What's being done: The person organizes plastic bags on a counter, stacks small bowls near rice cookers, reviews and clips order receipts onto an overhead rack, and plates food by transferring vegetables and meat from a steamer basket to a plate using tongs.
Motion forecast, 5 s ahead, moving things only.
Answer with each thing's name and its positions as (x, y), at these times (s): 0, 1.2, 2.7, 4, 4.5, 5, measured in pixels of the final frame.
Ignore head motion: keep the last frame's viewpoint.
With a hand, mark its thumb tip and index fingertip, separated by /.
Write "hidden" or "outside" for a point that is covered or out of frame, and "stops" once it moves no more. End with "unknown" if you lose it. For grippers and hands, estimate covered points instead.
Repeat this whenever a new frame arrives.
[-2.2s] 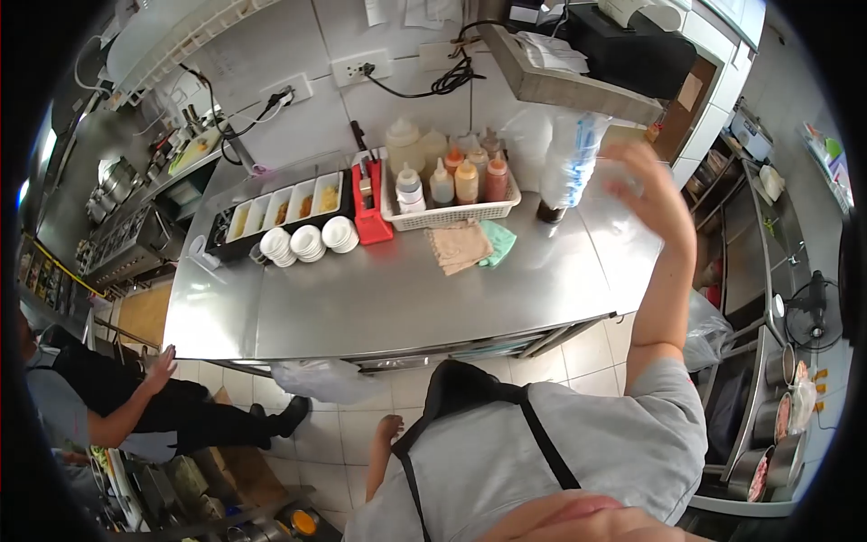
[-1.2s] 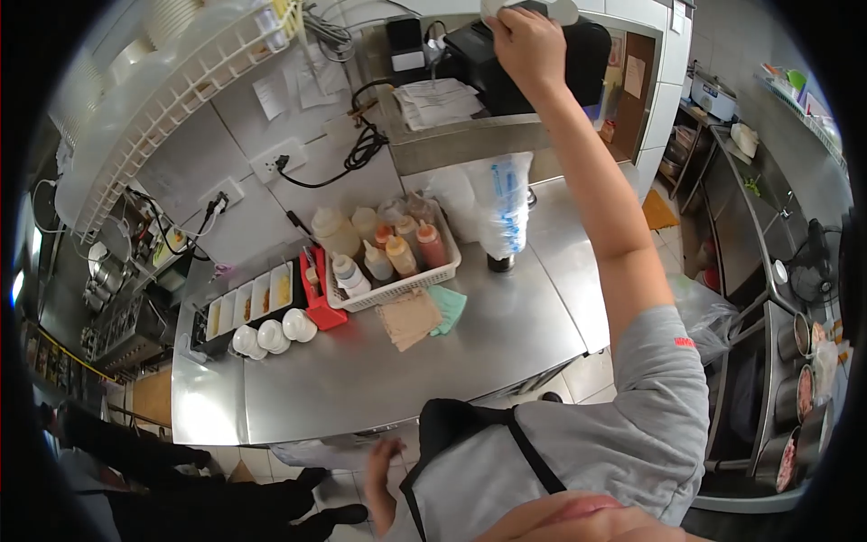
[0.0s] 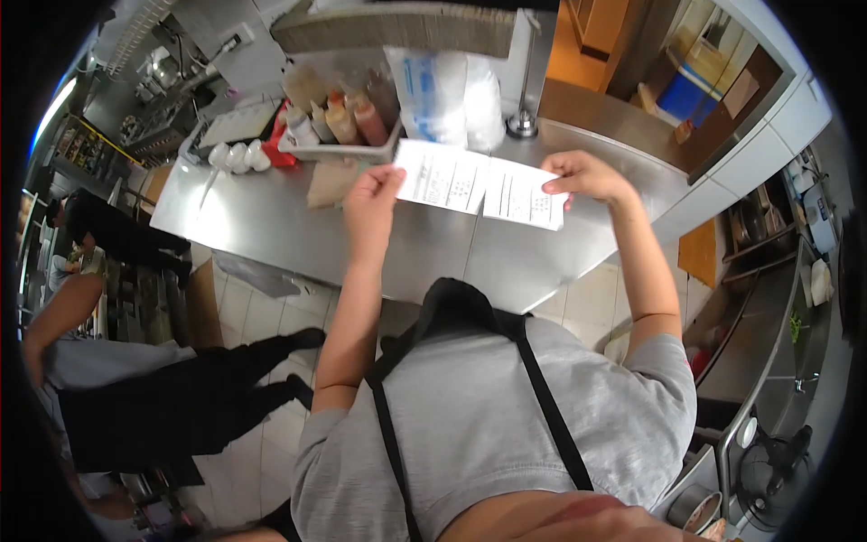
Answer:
white printed order receipt: (442, 176) (484, 226) (463, 243) (360, 212) (203, 283) (161, 260)
white printed order receipt: (526, 194) outside hidden hidden hidden hidden
left hand: (399, 173)/(393, 163) (482, 231)/(468, 193) (464, 255)/(440, 210) (355, 218)/(351, 191) (180, 281)/(175, 266) (158, 291)/(159, 286)
right hand: (545, 189)/(542, 185) outside unknown

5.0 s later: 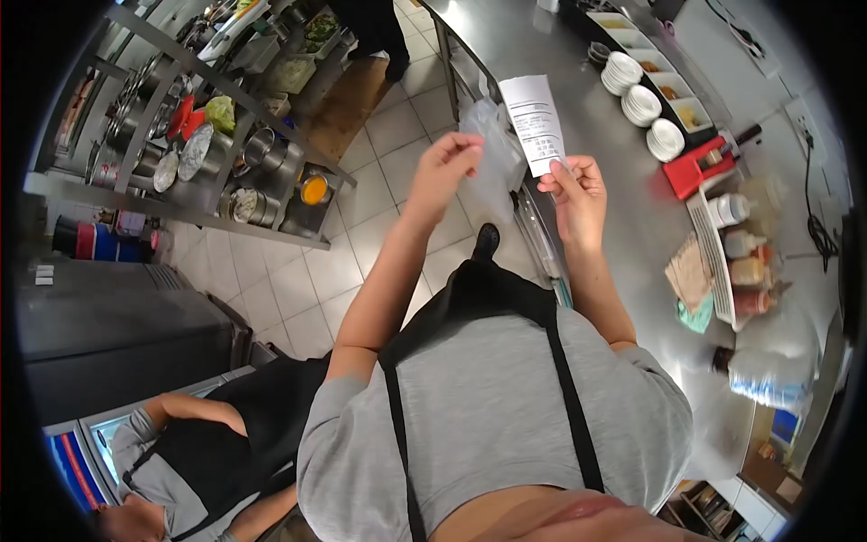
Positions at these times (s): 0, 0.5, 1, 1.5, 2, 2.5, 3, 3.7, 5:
white printed order receipt: (534, 125) (510, 4) outside outside outside outside outside outside (172, 6)
left hand: (477, 147)/(479, 139) (434, 94)/(436, 97) (369, 70)/(363, 73) outside outside outside outside outside (174, 6)/(172, 8)
right hand: (558, 161)/(566, 159) (517, 25)/(524, 28) outside outside outside outside outside outside unknown

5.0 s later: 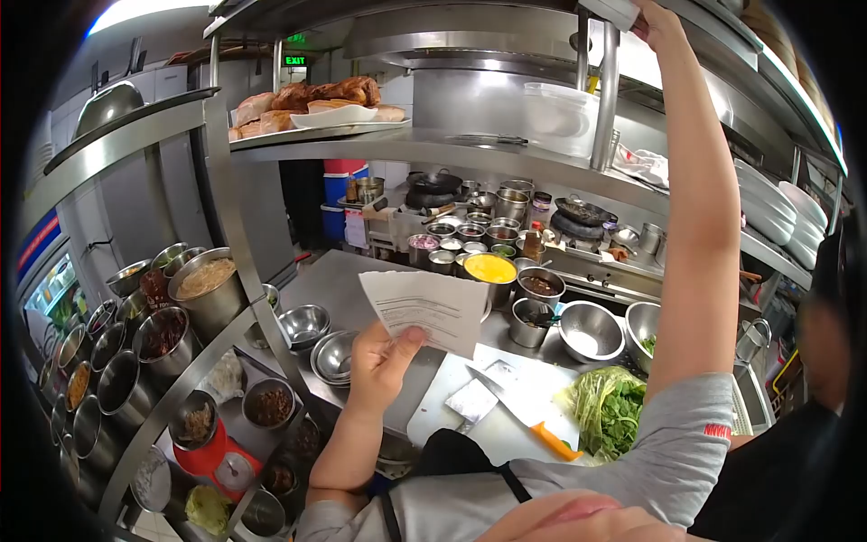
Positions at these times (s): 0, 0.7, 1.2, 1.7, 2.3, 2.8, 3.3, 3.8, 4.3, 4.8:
white printed order receipt: (425, 310) (552, 64) (489, 82) (345, 150) (390, 108) hidden hidden hidden hidden hidden
curled white order receipt: (611, 11) hidden hidden hidden (556, 65) (675, 120) (813, 265) outside hidden hidden
left hand: (414, 333)/(421, 315) (540, 43)/(542, 45) unknown
right hand: outside/(628, 4) (743, 38)/(730, 16) unknown

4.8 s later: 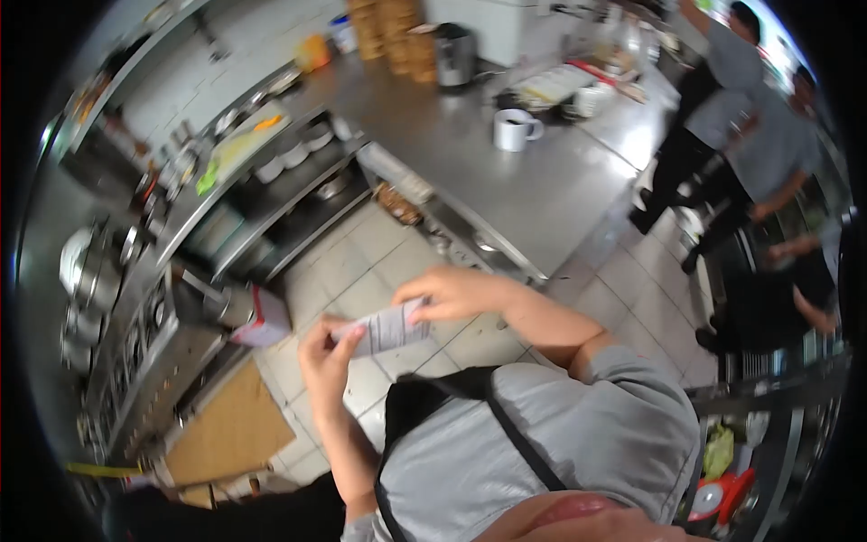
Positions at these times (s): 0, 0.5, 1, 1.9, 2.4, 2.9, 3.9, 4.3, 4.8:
curled white order receipt: (382, 329) (232, 259) (204, 241) (137, 371) (134, 416) (115, 429) (90, 357) (121, 410) (162, 449)
white towel: (74, 257) (74, 257) (74, 257) (74, 257) (74, 257) (67, 271) (126, 361) (203, 444) (243, 478)
left hand: (361, 328)/(353, 329) (200, 270)/(197, 261) (193, 237)/(197, 231) (138, 364)/(139, 362) (133, 411)/(135, 411) (115, 427)/(117, 427) (91, 360)/(94, 359) (119, 412)/(125, 414) (159, 455)/(171, 458)
right hand: (416, 319)/(402, 308) (256, 232)/(260, 225) (221, 227)/(220, 224) (123, 292)/(124, 292) (72, 294)/(74, 293) (65, 270)/(65, 266) (114, 354)/(122, 350) (191, 430)/(204, 433) (247, 497)/(253, 487)

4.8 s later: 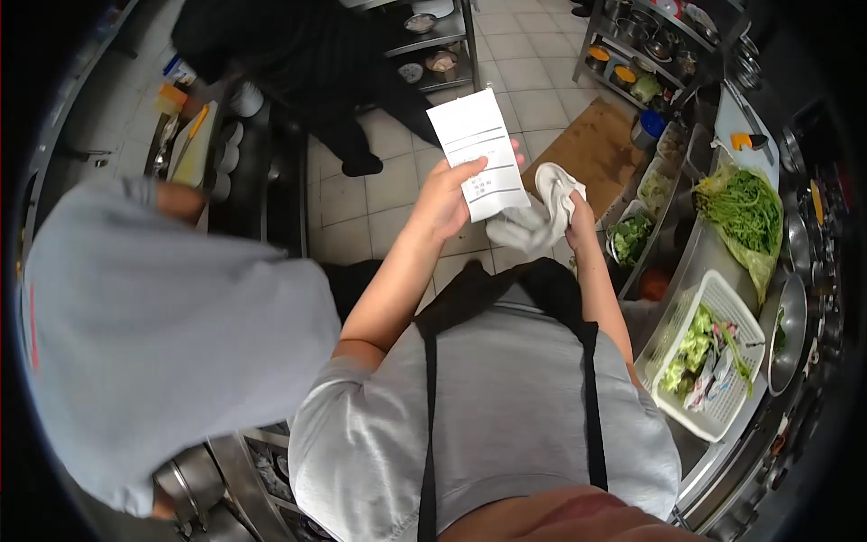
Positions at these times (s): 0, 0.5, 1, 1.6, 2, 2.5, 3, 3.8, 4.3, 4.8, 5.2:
curled white order receipt: (478, 153) outside outside outside outside outside outside outside hidden hidden hidden
white towel: (536, 213) hidden hidden hidden (569, 4) outside outside outside stops
left hand: (488, 158)/(500, 136) outside outside outside outside outside outside outside unknown
right hand: (567, 184)/(553, 182) (590, 171)/(593, 181) (630, 124)/(635, 133) (577, 23)/(581, 30) outside outside outside outside unknown

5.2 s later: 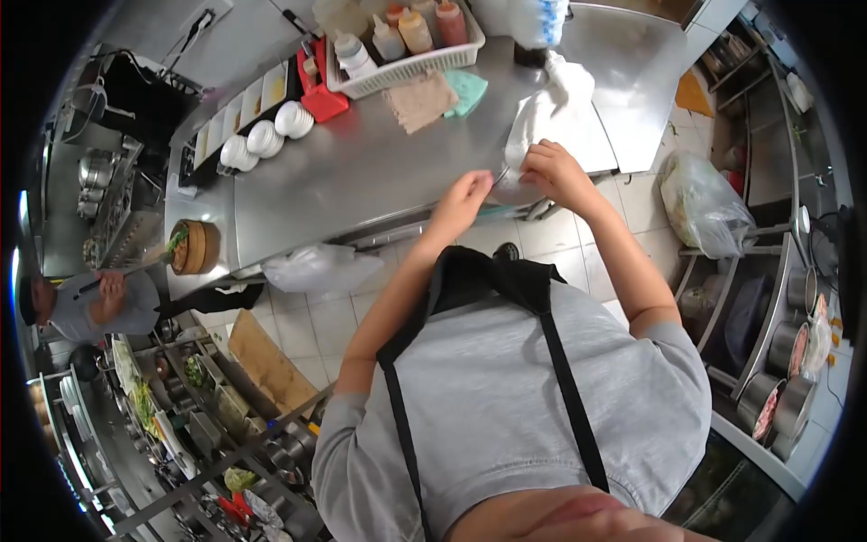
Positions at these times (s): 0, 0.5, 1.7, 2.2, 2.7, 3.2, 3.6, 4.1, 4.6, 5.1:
white towel: (547, 125) (516, 287) (491, 253) (534, 244) (531, 207) (510, 222) (504, 229) hidden hidden hidden
left hand: (485, 176)/(489, 174) (541, 272)/(527, 263) (433, 218)/(438, 219) (522, 243)/(535, 232) (492, 224)/(500, 213) (512, 190)/(519, 191) (512, 243)/(514, 251) (358, 354)/(362, 354) (304, 353)/(309, 354) (250, 386)/(254, 386)
right hand: (527, 188)/(528, 179) (539, 299)/(544, 287) (552, 222)/(537, 222) (548, 256)/(540, 241) (522, 194)/(518, 173) (514, 204)/(509, 188) (503, 232)/(497, 221) (443, 256)/(445, 250) (252, 326)/(257, 321) (152, 381)/(160, 377)

